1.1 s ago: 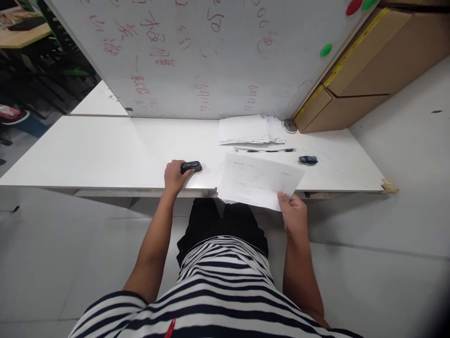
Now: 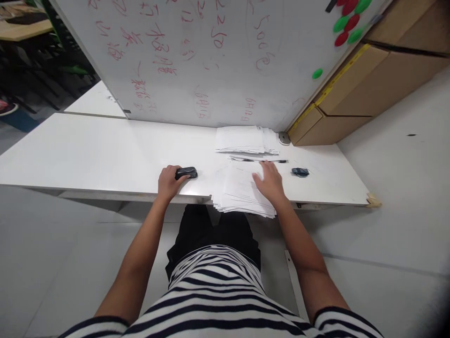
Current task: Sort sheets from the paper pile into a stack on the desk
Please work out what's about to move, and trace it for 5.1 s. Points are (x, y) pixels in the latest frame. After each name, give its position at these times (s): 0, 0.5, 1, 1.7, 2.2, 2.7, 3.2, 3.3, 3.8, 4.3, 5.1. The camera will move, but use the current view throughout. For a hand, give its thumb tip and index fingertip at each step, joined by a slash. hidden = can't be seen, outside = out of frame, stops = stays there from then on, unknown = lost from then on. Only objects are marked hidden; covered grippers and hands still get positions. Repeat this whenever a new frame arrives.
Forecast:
white sheets with a printed header: (240, 139) (240, 139) (240, 139) (241, 141) (229, 147) (246, 189) (243, 183) (242, 184) (241, 181) (246, 185) (243, 193)
left hand: (188, 175)/(183, 170) (229, 215)/(235, 197) (251, 223)/(252, 205) (182, 164)/(184, 165) (192, 168)/(201, 162) (224, 191)/(225, 181) (222, 184)/(221, 179) (221, 184)/(220, 181) (221, 184)/(218, 181) (214, 183)/(213, 182) (214, 188)/(210, 188)
right hand: (255, 173)/(260, 162) (239, 168)/(242, 168) (244, 159)/(240, 156) (246, 152)/(242, 151) (242, 171)/(236, 163) (259, 204)/(278, 185) (263, 195)/(260, 194) (260, 196)/(258, 197) (260, 197)/(258, 201) (263, 202)/(260, 204) (263, 205)/(263, 201)

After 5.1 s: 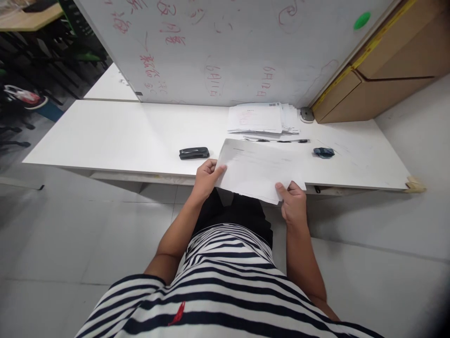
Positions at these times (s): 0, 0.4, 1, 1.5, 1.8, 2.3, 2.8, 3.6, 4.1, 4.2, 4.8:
black stapler: (194, 153) (194, 153) (200, 158) (197, 158) (202, 163) (191, 163) (204, 164) stops
white sheets with a printed header: (256, 170) (247, 175) (238, 169) (234, 173) (227, 177) (226, 177) (227, 176) (259, 172) (264, 168) (258, 168) (258, 168)
left hand: (225, 165)/(222, 166) (209, 159)/(211, 152) (203, 162)/(199, 155) (200, 161)/(196, 156) (207, 167)/(204, 159) (216, 149)/(213, 146) (200, 146)/(203, 145) (196, 152)/(199, 158) (196, 152)/(198, 160) stops
right hand: (277, 184)/(277, 181) (264, 183)/(265, 175) (255, 174)/(256, 165) (251, 175)/(253, 167) (242, 177)/(243, 168) (236, 179)/(239, 168) (244, 177)/(242, 170) (283, 176)/(281, 170) (284, 161)/(300, 148) (279, 147)/(288, 133) (259, 130)/(256, 128)

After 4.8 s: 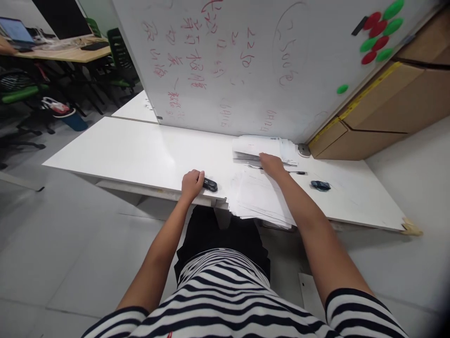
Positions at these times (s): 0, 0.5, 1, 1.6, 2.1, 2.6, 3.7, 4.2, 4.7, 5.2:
black stapler: (208, 184) (204, 175) (203, 176) (200, 175) (200, 175) (200, 175) (200, 175) (205, 175) (205, 180) (209, 184)
white sheets with red markings: (256, 146) (262, 147) (258, 142) (254, 189) (271, 197) (269, 187) (267, 186) (254, 193) (241, 198) (245, 202)
left hand: (204, 172)/(203, 180) (198, 169)/(196, 171) (197, 169)/(197, 173) (237, 193)/(244, 186) (249, 199)/(251, 194) (245, 191)/(245, 187) (246, 187)/(244, 185) (216, 179)/(213, 171) (207, 184)/(205, 178) (210, 187)/(209, 181)
right hand: (263, 159)/(260, 157) (267, 159)/(265, 158) (265, 149)/(264, 149) (263, 213)/(256, 203) (268, 223)/(298, 200) (283, 198)/(279, 195) (288, 200)/(287, 196) (278, 204)/(273, 199) (263, 207)/(260, 199) (267, 212)/(263, 204)

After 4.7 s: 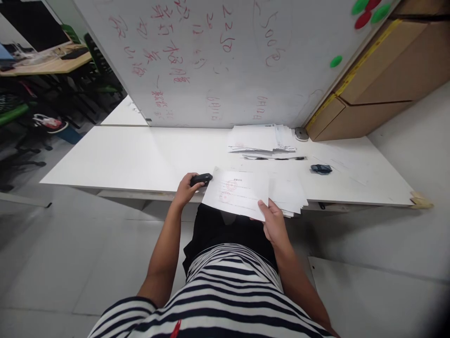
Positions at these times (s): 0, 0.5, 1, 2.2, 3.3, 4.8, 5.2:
white sheets with red markings: (237, 193) (242, 197) (231, 200) (237, 197) (271, 187) (259, 185) (259, 185)
right hand: (260, 200)/(257, 192) (265, 205)/(260, 196) (254, 206)/(249, 199) (260, 204)/(255, 203) (286, 197)/(306, 189) (255, 182)/(261, 170) (255, 183)/(261, 171)

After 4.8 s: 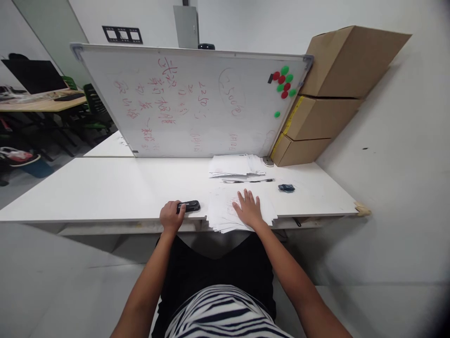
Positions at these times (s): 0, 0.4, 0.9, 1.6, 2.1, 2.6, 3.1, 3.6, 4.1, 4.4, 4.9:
black stapler: (188, 207) (186, 204) (188, 194) (191, 188) (189, 186) (185, 185) (182, 189) stops
plain white sheets: (229, 165) (229, 165) (229, 165) (230, 163) (226, 166) (246, 149) (225, 196) (232, 207) (228, 197) (230, 202) (237, 211)
left hand: (183, 204)/(181, 204) (184, 204)/(180, 202) (188, 197)/(182, 194) (193, 188)/(188, 187) (190, 189)/(185, 188) (195, 193)/(191, 184) (215, 208)/(215, 207) (219, 211)/(219, 207) (210, 204)/(209, 200) (211, 209)/(209, 202) (199, 199)/(197, 193)
right hand: (234, 203)/(238, 192) (233, 203)/(238, 193) (233, 192)/(236, 182) (238, 173)/(234, 172) (237, 172)/(233, 171) (262, 168)/(257, 174) (255, 214)/(271, 202) (246, 205)/(249, 193) (247, 211)/(245, 202) (245, 210)/(243, 204) (253, 229)/(251, 224)

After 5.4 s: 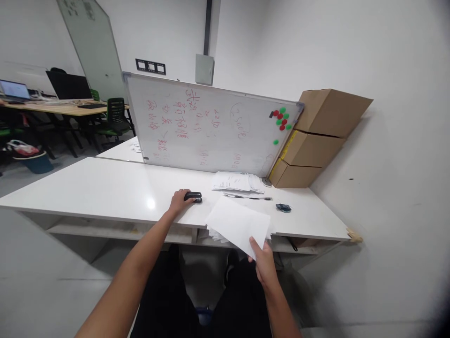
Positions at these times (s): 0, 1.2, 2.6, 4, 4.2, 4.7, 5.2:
plain white sheets: (238, 223) (214, 207) (218, 205) (218, 206) (217, 204) (213, 207) (214, 201)
left hand: (194, 199)/(191, 193) (196, 199)/(193, 194) (211, 189)/(205, 183) (211, 190)/(204, 187) (205, 179)/(202, 182) (191, 203)/(191, 196) (190, 200)/(188, 195)
right hand: (250, 237)/(249, 238) (225, 213)/(225, 211) (228, 210)/(226, 208) (229, 207)/(227, 209) (229, 210)/(227, 210) (227, 210)/(227, 209) (227, 205)/(225, 203)

